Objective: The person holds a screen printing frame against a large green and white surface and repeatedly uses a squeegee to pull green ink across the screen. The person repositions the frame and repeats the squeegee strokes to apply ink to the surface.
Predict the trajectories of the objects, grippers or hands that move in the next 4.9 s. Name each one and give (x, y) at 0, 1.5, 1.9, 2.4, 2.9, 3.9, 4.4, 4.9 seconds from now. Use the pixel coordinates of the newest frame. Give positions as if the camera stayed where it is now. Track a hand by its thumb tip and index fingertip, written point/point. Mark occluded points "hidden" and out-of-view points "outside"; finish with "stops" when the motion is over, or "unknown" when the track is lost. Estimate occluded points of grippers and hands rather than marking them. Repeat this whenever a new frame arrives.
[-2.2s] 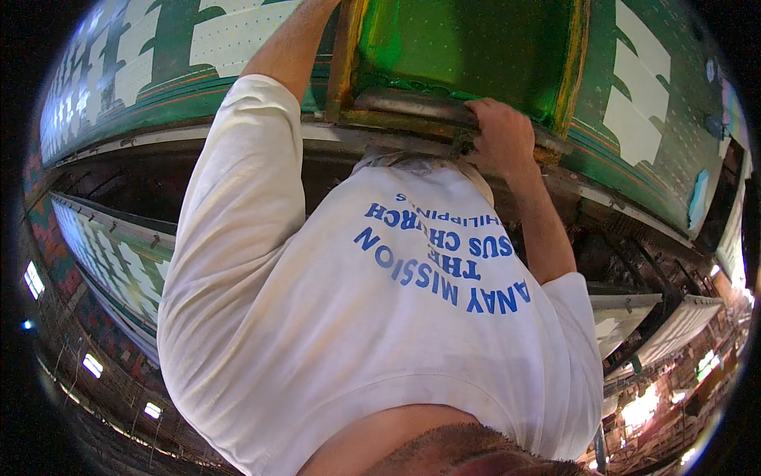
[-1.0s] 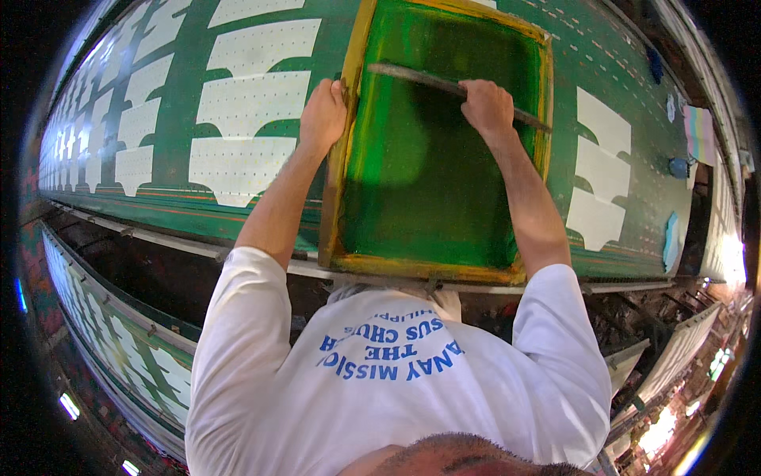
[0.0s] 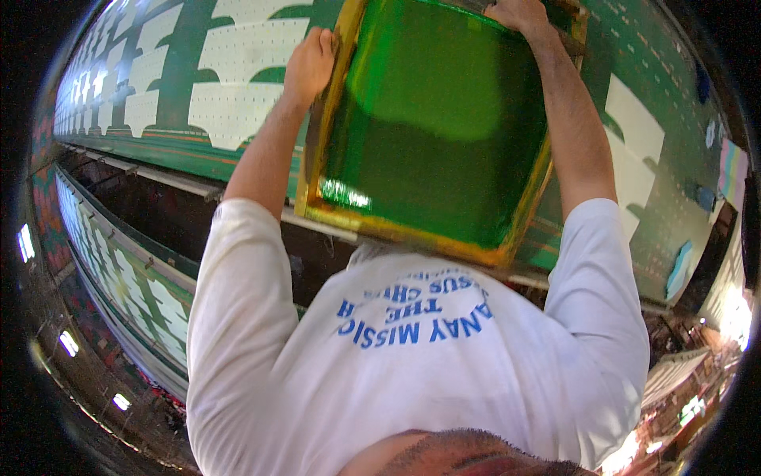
wooden screen printing frame with green mesh: (438, 109) (447, 109) (489, 109) (601, 180) (578, 177) (593, 203) (604, 186) (605, 173)
dark wooden squeegee: (499, 10) (421, 231) (448, 240) (568, 271) (575, 278) (573, 274) (607, 186) (637, 87)
left hand: (328, 32)/(326, 39) (342, 27)/(330, 23) outside (557, 97)/(538, 80) (556, 103)/(538, 87) (572, 110)/(558, 99) (565, 110)/(552, 106) (559, 114)/(547, 112)
right hand: (497, 11)/(504, 10) (504, 206)/(531, 196) (532, 217)/(545, 206) (612, 252)/(623, 244) (600, 280)/(610, 266) (588, 279)/(586, 261) (613, 198)/(614, 179) (636, 97)/(640, 91)

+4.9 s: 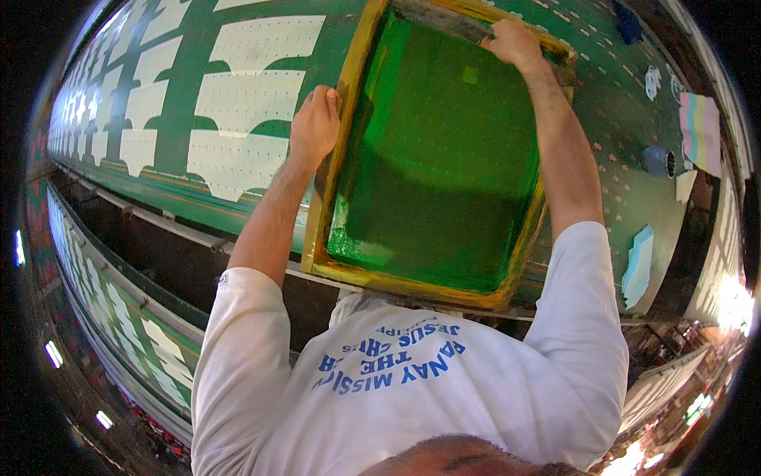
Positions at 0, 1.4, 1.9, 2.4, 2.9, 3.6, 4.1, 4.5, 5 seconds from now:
wooden screen printing frame with green mesh: (440, 145) (438, 175) (439, 156) (447, 155) (474, 171) (618, 374) (544, 435) (516, 439) (487, 432)
dark wooden squeegee: (482, 32) (421, 260) (412, 283) (412, 267) (409, 276) (521, 379) (519, 416) (527, 414) (509, 402)
left hand: (332, 92)/(330, 96) (351, 78)/(341, 74) (345, 80)/(329, 72) (337, 82)/(326, 77) (338, 64)/(331, 61) (697, 270)/(706, 246) (618, 412)/(626, 405) (560, 439)/(563, 438) (517, 442)/(521, 441)
right hand: (485, 44)/(495, 37) (442, 268)/(433, 245) (431, 289)/(432, 265) (497, 265)/(515, 249) (519, 302)/(536, 287) (528, 421)/(545, 423) (473, 441)/(473, 447) (464, 429)/(456, 435) (445, 409)/(434, 417)

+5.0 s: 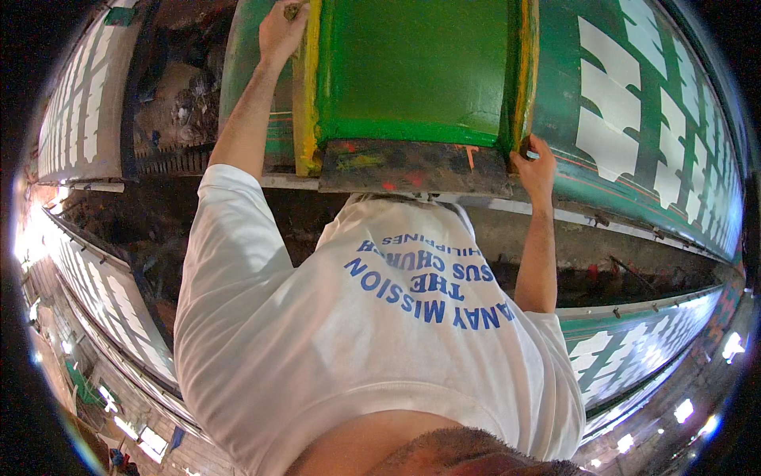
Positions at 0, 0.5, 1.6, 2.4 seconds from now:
wooden screen printing frame with green mesh: (416, 59) (431, 65) (433, 84) (428, 60)
dark wooden squeegee: (416, 168) (420, 173) (433, 140) (441, 37)
left hand: (307, 7)/(291, 4) (325, 10)/(314, 6) (332, 5)/(329, 8) (327, 18)/(326, 20)
right hand: (514, 153)/(527, 135) (515, 164)/(529, 146) (458, 150)/(446, 136) (455, 46)/(447, 29)

